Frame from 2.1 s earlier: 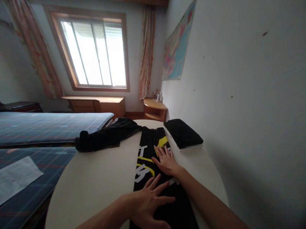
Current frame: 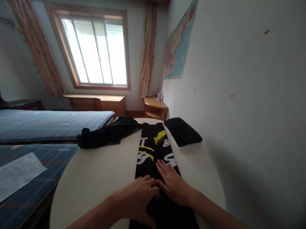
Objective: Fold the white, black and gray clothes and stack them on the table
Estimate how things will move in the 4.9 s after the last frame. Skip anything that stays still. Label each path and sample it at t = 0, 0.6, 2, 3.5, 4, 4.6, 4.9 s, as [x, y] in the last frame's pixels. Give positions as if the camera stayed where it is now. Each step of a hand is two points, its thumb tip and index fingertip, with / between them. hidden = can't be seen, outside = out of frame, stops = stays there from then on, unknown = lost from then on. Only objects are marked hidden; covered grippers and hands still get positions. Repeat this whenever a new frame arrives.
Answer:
black T-shirt with white and yellow print: [156, 169] [158, 170] [155, 165] [153, 178] [152, 166] [150, 177] [148, 178]
left hand: outside/[158, 202] [153, 228]/[152, 223] [138, 199]/[141, 197] [142, 155]/[144, 150] [141, 149]/[142, 141] [138, 145]/[139, 142] [132, 148]/[138, 146]
right hand: [156, 181]/[155, 165] outside/[156, 196] [160, 202]/[158, 199] [159, 156]/[158, 152] [152, 161]/[152, 156] [151, 228]/outside [146, 223]/[145, 225]

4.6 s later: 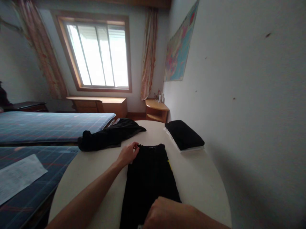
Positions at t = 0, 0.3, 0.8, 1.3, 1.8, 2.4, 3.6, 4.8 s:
black T-shirt with white and yellow print: [150, 181] [148, 183] [148, 187] [147, 187] [148, 187] stops
left hand: [138, 148]/[139, 145] [132, 151]/[138, 149] [132, 149]/[136, 149] [136, 148]/[138, 147] [136, 148]/[139, 148] [136, 147]/[137, 150] [151, 161]/[155, 154] [140, 162]/[136, 163]
right hand: outside outside [135, 153]/[138, 152] [140, 151]/[139, 148] [140, 151]/[138, 146] [145, 155]/[142, 150] [157, 149]/[153, 146] [159, 154]/[156, 152]

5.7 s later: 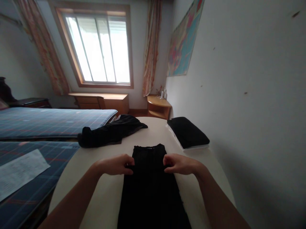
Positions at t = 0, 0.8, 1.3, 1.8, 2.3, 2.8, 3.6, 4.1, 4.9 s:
black T-shirt with white and yellow print: [151, 188] [152, 187] [152, 188] [152, 186] [151, 181] [151, 181] [151, 181] [152, 168] [153, 172]
left hand: [132, 175]/[130, 174] [135, 144]/[138, 140] [146, 160]/[149, 151] [139, 154]/[139, 146] [136, 148]/[136, 140] [136, 148]/[136, 138] [141, 145]/[140, 146] [139, 148]/[138, 146] [143, 160]/[144, 158]
right hand: [167, 172]/[166, 167] [165, 144]/[162, 142] [151, 160]/[150, 150] [146, 172]/[146, 154] [153, 152]/[157, 144] [161, 147]/[160, 141] [164, 145]/[165, 143] [168, 150]/[170, 146] [165, 152]/[166, 154]

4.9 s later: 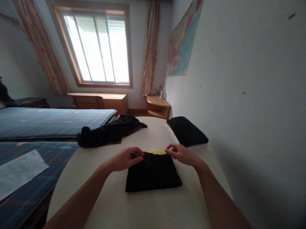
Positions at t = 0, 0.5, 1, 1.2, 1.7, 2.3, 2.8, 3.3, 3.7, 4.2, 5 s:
black T-shirt with white and yellow print: [153, 171] [153, 171] [153, 171] [153, 170] [155, 169] [153, 169] [157, 183] [158, 179] [163, 165] [175, 129] [187, 129]
left hand: [143, 159]/[143, 157] [143, 158]/[146, 152] [129, 157]/[136, 153] [129, 152]/[132, 155] [156, 173]/[157, 154] [141, 158]/[143, 153] [140, 156]/[141, 156] [145, 152]/[145, 149] [139, 146]/[140, 142] [142, 152]/[142, 146] [142, 153]/[143, 146]
right hand: [165, 151]/[166, 153] [170, 155]/[165, 152] [168, 153]/[163, 150] [168, 151]/[163, 151] [153, 155]/[151, 146] [148, 166]/[147, 152] [153, 157]/[155, 159] [156, 154]/[155, 154] [162, 145]/[161, 146] [173, 115]/[173, 115] [176, 126]/[179, 122]

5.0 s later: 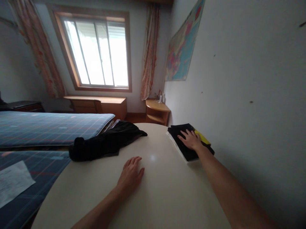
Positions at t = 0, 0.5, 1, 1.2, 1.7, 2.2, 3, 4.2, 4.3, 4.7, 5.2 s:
plain black garment: [97, 146] [97, 146] [97, 146] [98, 145] [111, 160] [138, 164] [148, 185] [157, 166] [154, 165] [154, 164] [157, 183]
gray garment: [128, 129] [128, 129] [128, 129] [128, 129] [128, 129] [128, 129] [128, 129] hidden hidden [103, 149] [92, 171]
left hand: [142, 168]/[142, 159] [124, 156]/[124, 150] [108, 155]/[110, 151] [107, 154]/[108, 153] [139, 166]/[143, 164] [137, 166]/[135, 150] [156, 185]/[157, 184] unknown
right hand: [178, 135]/[181, 131] [166, 156]/[167, 148] [164, 162]/[164, 156] [165, 161]/[164, 156] [155, 173]/[155, 154] [177, 154]/[178, 150] [158, 182]/[154, 169] [177, 163]/[173, 149] [171, 170]/[167, 151] [165, 175]/[163, 160] [167, 164]/[163, 166]

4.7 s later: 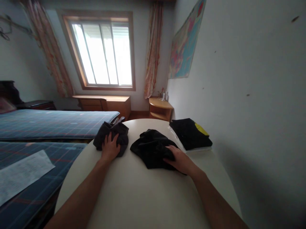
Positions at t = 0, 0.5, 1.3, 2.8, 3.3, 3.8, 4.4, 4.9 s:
plain black garment: [155, 150] [158, 162] [154, 159] [147, 173] [146, 174] [149, 165] [149, 157] [148, 160]
left hand: [119, 144]/[118, 135] [153, 175]/[155, 148] [146, 161]/[144, 143] [120, 142]/[123, 136] [125, 144]/[130, 138] [127, 142]/[125, 137] [125, 140]/[125, 139] [129, 146]/[130, 142]
right hand: [165, 160]/[164, 147] [166, 148]/[163, 151] [161, 165]/[161, 147] [175, 148]/[176, 135] [156, 175]/[159, 154] [168, 154]/[166, 148] [168, 158]/[168, 159] [161, 162]/[159, 154]

